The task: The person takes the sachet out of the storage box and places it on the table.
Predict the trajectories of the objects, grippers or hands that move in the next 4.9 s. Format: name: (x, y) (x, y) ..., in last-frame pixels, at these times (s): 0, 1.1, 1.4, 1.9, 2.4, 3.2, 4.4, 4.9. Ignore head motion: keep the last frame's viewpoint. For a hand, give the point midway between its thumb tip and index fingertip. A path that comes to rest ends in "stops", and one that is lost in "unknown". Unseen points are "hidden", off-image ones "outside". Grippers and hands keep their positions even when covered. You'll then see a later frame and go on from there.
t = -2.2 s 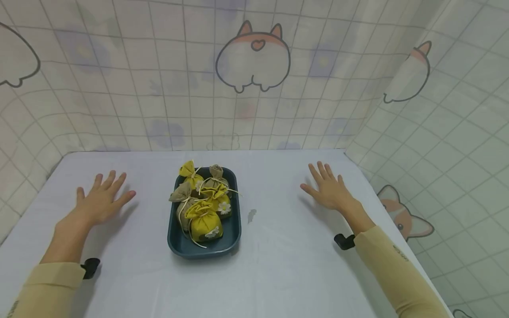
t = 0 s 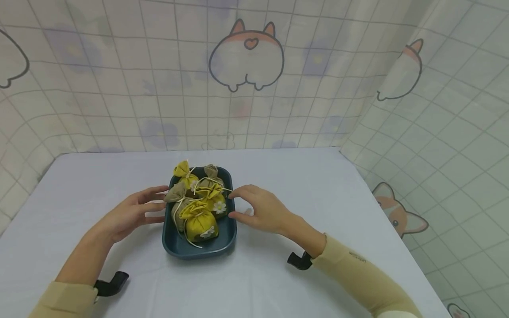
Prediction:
yellow drawstring sachet: (200, 223) (198, 224) (197, 225) (195, 228) (196, 229) (209, 210) (272, 179) (277, 180)
right hand: (230, 205) (202, 212) (199, 214) (196, 217) (196, 218) (213, 198) (274, 170) (277, 171)

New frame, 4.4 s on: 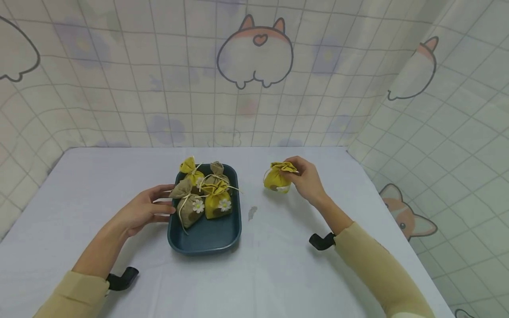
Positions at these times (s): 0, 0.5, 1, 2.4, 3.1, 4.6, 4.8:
right hand: (280, 169) (283, 170) (283, 165) (228, 183) (217, 186) (219, 192) (220, 191)

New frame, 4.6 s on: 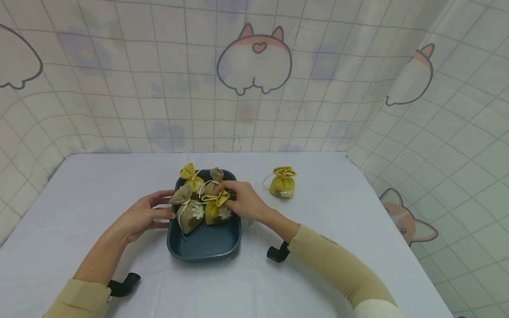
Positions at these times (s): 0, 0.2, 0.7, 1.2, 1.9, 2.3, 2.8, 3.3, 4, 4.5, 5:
yellow drawstring sachet: (216, 208) (217, 207) (223, 198) (235, 194) (271, 194) (280, 195) stops
right hand: (219, 197) (219, 196) (228, 188) (241, 183) (278, 183) (287, 185) (286, 189) (285, 186) (278, 184) (264, 181) (249, 181)

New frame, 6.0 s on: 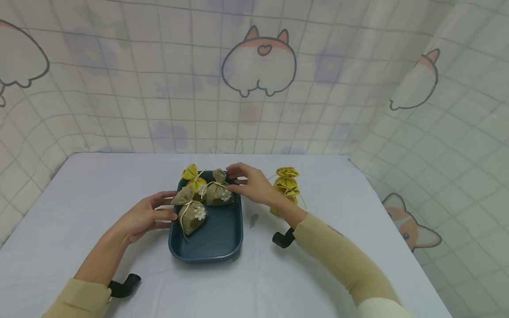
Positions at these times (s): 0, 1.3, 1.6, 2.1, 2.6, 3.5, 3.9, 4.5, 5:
beige drawstring sachet: (218, 191) (218, 192) (217, 190) (222, 185) (235, 183) (269, 194) (283, 202) (292, 214) (294, 218)
right hand: (227, 178) (220, 179) (219, 176) (224, 171) (239, 168) (276, 180) (290, 189) (298, 199) (299, 203)

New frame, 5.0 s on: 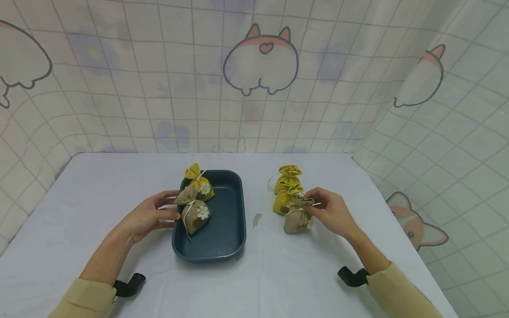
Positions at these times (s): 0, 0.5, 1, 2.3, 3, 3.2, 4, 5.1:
right hand: (302, 202) (298, 203) (298, 195) (231, 185) (202, 193) (198, 193) (198, 206) (206, 196)

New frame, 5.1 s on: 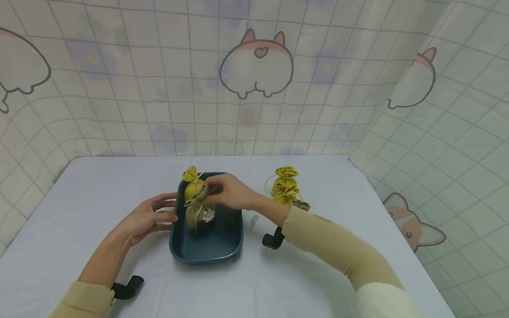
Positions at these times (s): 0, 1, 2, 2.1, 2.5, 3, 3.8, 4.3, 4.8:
beige drawstring sachet: (199, 212) (218, 191) (259, 171) (264, 170) (285, 165) (304, 167) (314, 177) (313, 189) (307, 192)
right hand: (203, 198) (220, 178) (265, 161) (271, 160) (291, 155) (308, 157) (317, 167) (313, 180) (306, 182)

